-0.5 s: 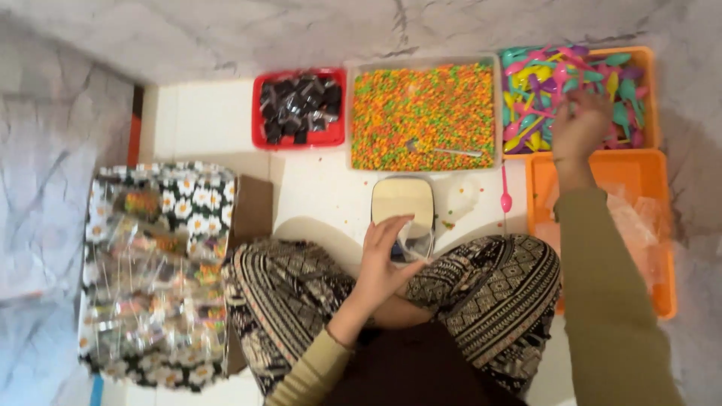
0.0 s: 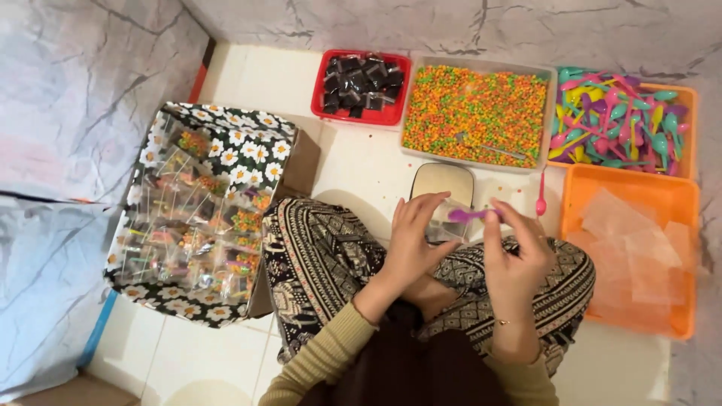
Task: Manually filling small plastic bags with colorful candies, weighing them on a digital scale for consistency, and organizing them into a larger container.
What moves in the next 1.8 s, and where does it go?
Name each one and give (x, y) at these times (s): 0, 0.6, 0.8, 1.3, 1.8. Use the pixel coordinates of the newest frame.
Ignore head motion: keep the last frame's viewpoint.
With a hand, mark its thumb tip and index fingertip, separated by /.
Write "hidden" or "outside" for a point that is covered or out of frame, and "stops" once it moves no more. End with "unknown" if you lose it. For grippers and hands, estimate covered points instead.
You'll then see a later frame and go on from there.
small clear plastic bag: (449, 227) (411, 223) (394, 209) (394, 189) (400, 182)
purple plastic spoon: (472, 215) (413, 226) (392, 214) (389, 193) (395, 184)
metal spoon: (492, 148) (492, 148) (492, 148) (487, 164) (478, 134)
left hand: (460, 244)/(450, 193) (425, 237)/(411, 197) (405, 224)/(392, 189) (405, 204)/(394, 167) (411, 197)/(402, 160)
right hand: (489, 212)/(495, 198) (509, 189)/(507, 188) (514, 164)/(518, 161) (519, 171)/(521, 171) (508, 133)/(507, 133)

